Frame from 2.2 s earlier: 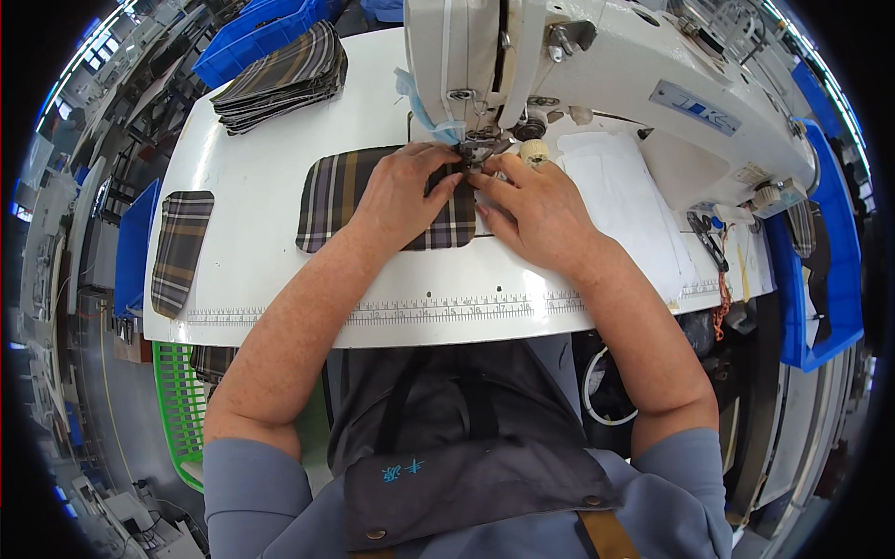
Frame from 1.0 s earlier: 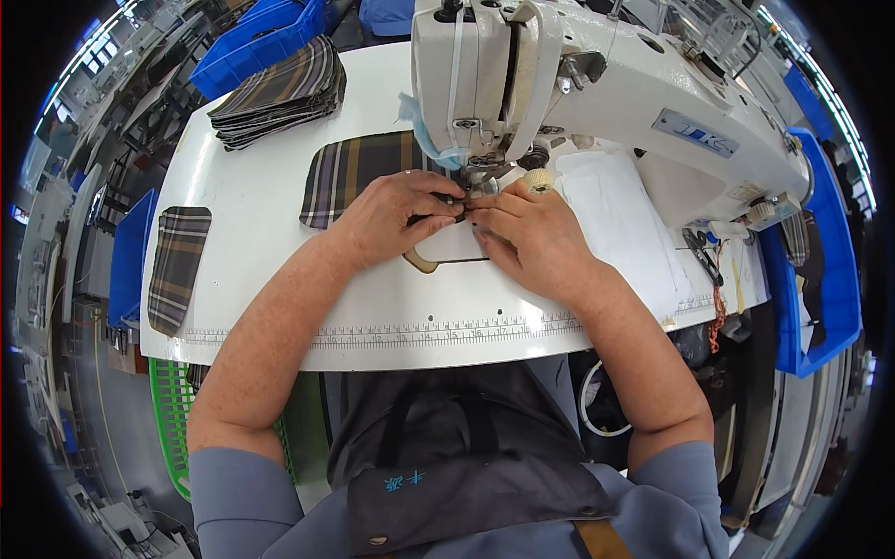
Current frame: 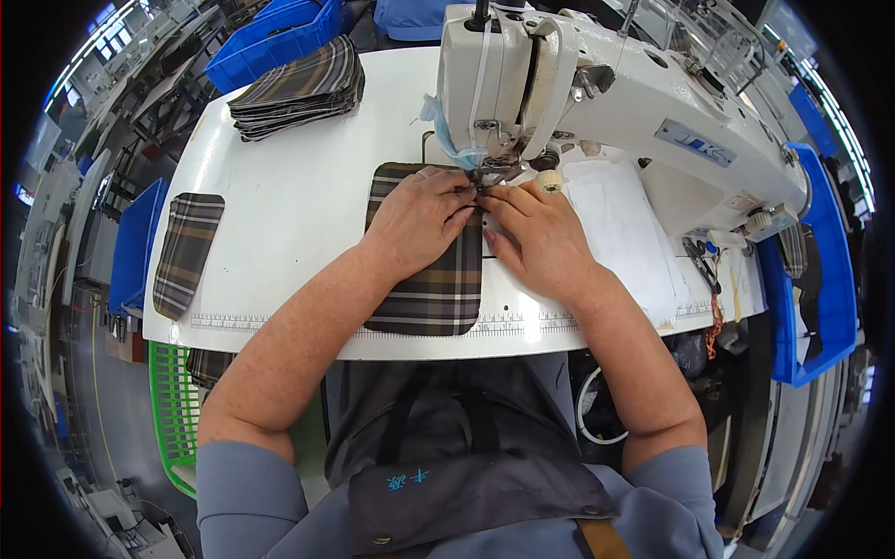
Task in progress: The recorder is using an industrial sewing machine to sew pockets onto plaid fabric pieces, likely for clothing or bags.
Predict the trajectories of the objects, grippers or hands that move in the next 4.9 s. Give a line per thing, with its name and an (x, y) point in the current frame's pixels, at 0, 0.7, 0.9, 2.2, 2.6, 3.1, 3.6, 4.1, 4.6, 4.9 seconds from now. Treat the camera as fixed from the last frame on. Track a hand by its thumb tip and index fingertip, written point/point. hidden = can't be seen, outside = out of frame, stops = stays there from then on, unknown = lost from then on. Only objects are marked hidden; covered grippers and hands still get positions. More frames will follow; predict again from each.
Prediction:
plaid fabric piece: (427, 266) (433, 227) (430, 215) (409, 145) (385, 181) (406, 203) (408, 182) (395, 167) (388, 195) (376, 208)
left hand: (466, 218)/(471, 196) (459, 325)/(482, 274) (457, 307)/(481, 268) (454, 208)/(466, 197) (457, 213)/(468, 198) (457, 275)/(471, 239) (451, 251)/(470, 237) (456, 216)/(467, 198) (469, 223)/(466, 196) (481, 231)/(452, 168)
right hand: (493, 233)/(489, 202) (502, 327)/(492, 301) (500, 312)/(492, 292) (488, 236)/(487, 204) (489, 236)/(490, 205) (497, 241)/(491, 223) (497, 242)/(491, 225) (489, 240)/(490, 209) stops

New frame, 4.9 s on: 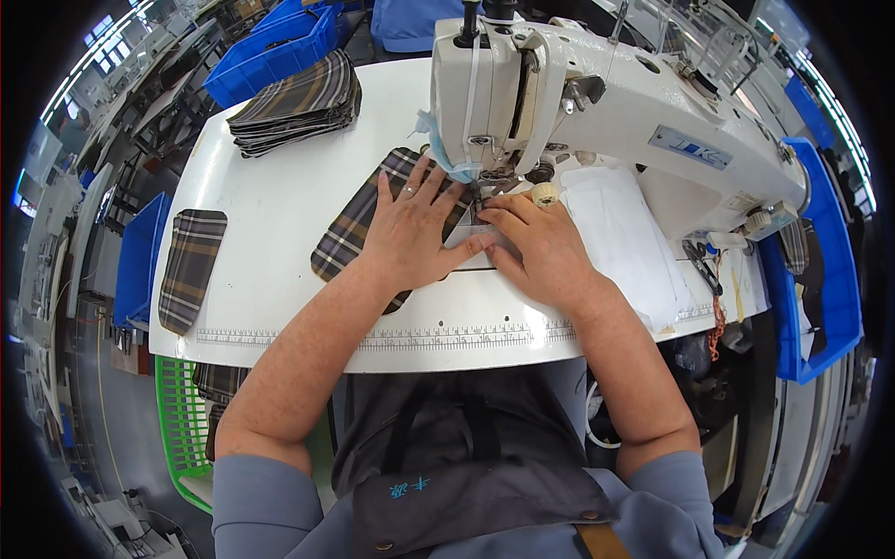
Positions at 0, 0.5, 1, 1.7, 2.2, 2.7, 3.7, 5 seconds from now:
plaid fabric piece: (375, 224) (358, 312) (323, 297) (315, 90) (295, 97) stops
white lining piece: (622, 242) (622, 242) (622, 242) (622, 242) (622, 242) (603, 242) (598, 247) (596, 302)
left hand: (480, 242)/(450, 180) (443, 400)/(464, 335) (304, 330)/(325, 301) (326, 152)/(320, 114) (419, 333)/(413, 265) (524, 373)/(537, 309) (594, 327)/(597, 307) (538, 418)/(549, 411)
right hand: (494, 246)/(488, 218) (449, 302)/(427, 256) (450, 295)/(445, 239) (443, 301)/(440, 254) (588, 272)/(602, 254) (622, 257)/(646, 247) (600, 216)/(620, 194) (604, 278)/(613, 270)

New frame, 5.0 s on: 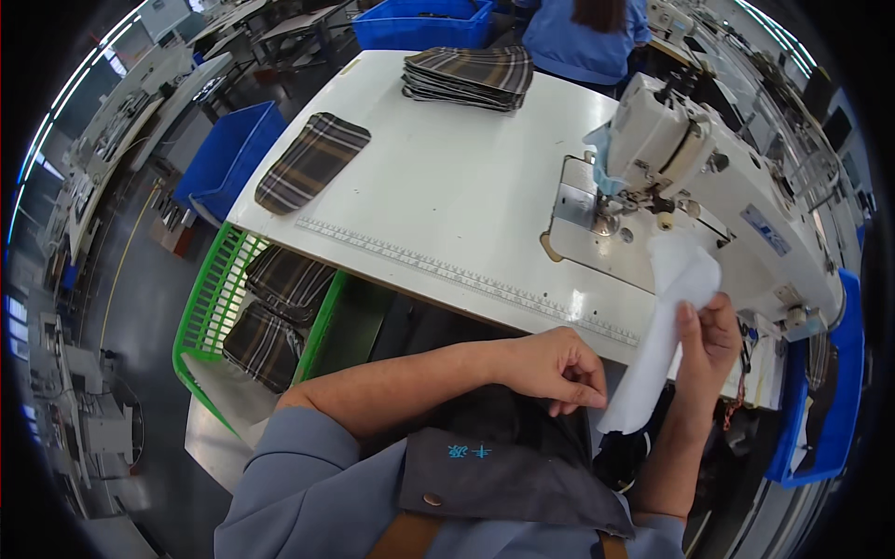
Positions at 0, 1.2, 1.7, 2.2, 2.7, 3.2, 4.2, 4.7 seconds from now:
plaid fabric piece: (312, 162) (310, 160) (310, 161) (482, 235) (523, 310) (529, 323) (539, 307) (537, 305)
white lining piece: (667, 321) (521, 290) (516, 289) (544, 288) (567, 255) (571, 282) hidden hidden
left hand: (590, 405)/(597, 405) (285, 201)/(286, 197) (292, 206)/(288, 200) (492, 316)/(507, 307) (535, 255)/(526, 223) (544, 273)/(530, 265) (549, 271)/(536, 258) (546, 256)/(542, 249)
right hand: (679, 304)/(686, 301) (574, 271)/(571, 258) (569, 276)/(565, 265) (566, 264)/(563, 263) (558, 296)/(561, 292) (553, 314)/(563, 309) (569, 308)/(575, 313) (566, 304)/(569, 309)

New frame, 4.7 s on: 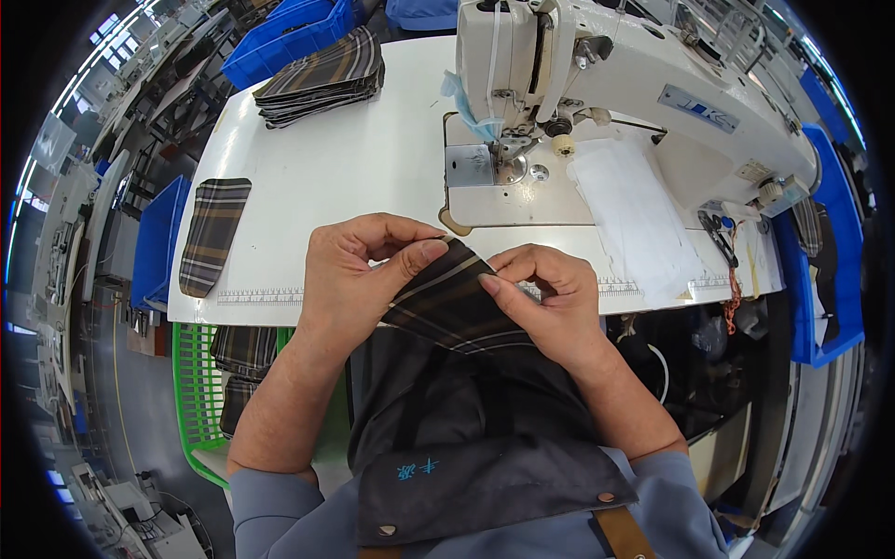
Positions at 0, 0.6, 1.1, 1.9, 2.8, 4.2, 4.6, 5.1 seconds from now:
plaid fabric piece: (450, 300) (444, 286) (453, 257) (458, 245) (456, 222) (447, 173) (436, 144) (412, 133)
left hand: (438, 245)/(435, 236) (455, 197)/(445, 195) (483, 170)/(474, 163) (484, 227)/(484, 188) (485, 294)/(490, 288) (484, 246)/(496, 223) (482, 205)/(489, 195) (482, 182)/(486, 170)
right hand: (487, 284)/(493, 287) (493, 255)/(483, 234) (512, 214)/(499, 204) (517, 220)/(507, 202) (518, 318)/(517, 301) (516, 251)/(517, 241) (514, 213)/(512, 203) (513, 202)/(509, 179)

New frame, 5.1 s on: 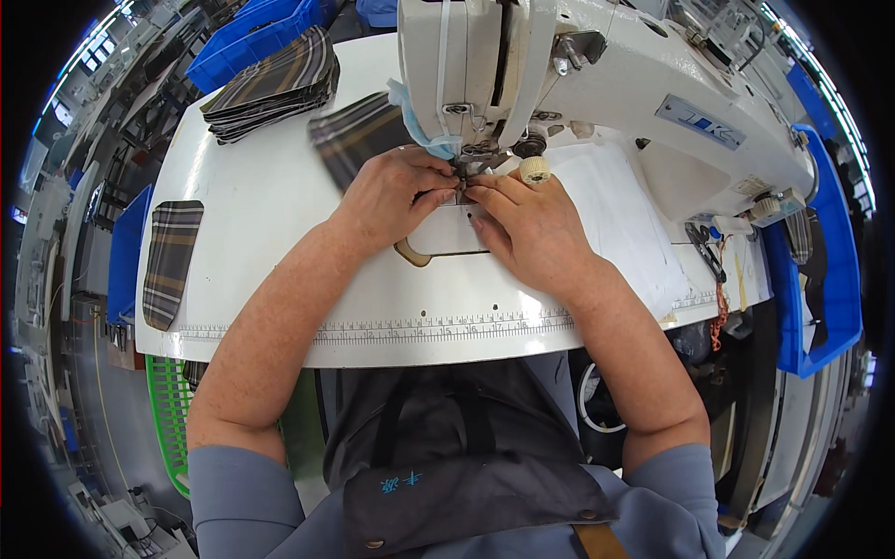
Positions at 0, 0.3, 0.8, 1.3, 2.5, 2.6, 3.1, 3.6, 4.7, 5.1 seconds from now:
plaid fabric piece: (366, 145) (355, 184) (362, 205) (363, 178) (409, 273) (409, 275) (404, 230) (402, 191) (359, 161) (354, 170)
left hand: (445, 197)/(450, 183) (447, 197)/(452, 183) (444, 238)/(449, 212) (439, 235)/(453, 221) (454, 225)/(454, 183) (454, 242)/(451, 181) (448, 326)/(470, 297) (447, 268)/(460, 252) (443, 201)/(452, 182) (438, 195)/(444, 163)
right hand: (479, 220)/(475, 194) (481, 220)/(474, 194) (486, 225)/(475, 203) (486, 224)/(475, 206) (488, 223)/(476, 201) (485, 227)/(475, 206) (477, 243)/(473, 207) (483, 240)/(473, 208) (479, 229)/(474, 197) (478, 230)/(474, 197)

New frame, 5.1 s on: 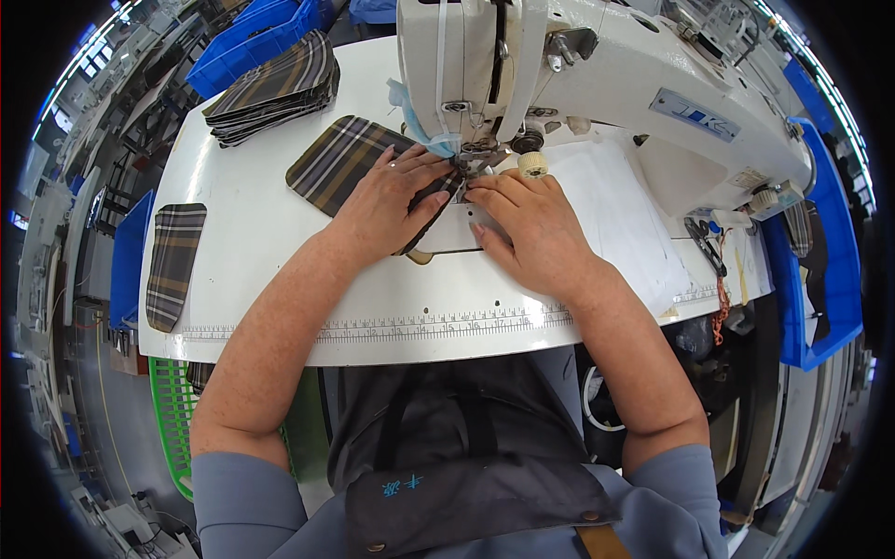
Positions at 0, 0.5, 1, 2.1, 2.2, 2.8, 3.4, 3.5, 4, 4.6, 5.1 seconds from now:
plaid fabric piece: (357, 170) (358, 215) (362, 213) (359, 169) (354, 176) (351, 192) (341, 261) (339, 286) (347, 297) (260, 54) (278, 72)
left hand: (440, 195)/(446, 163) (460, 225)/(447, 172) (463, 237)/(447, 179) (443, 198)/(452, 182) (443, 197)/(452, 181) (451, 190)/(444, 162) (427, 328)/(442, 281) (425, 362)/(443, 315) (358, 362)/(381, 330) (193, 82)/(210, 54) (295, 129)/(270, 89)
right hand: (480, 229)/(476, 196) (483, 226)/(476, 197) (487, 225)/(475, 201) (484, 224)/(477, 194) (483, 225)/(476, 195) (485, 223)/(477, 194) (468, 246)/(457, 206) (433, 283)/(414, 236) (409, 281)/(407, 209) (407, 273)/(401, 214) (408, 270)/(402, 223)

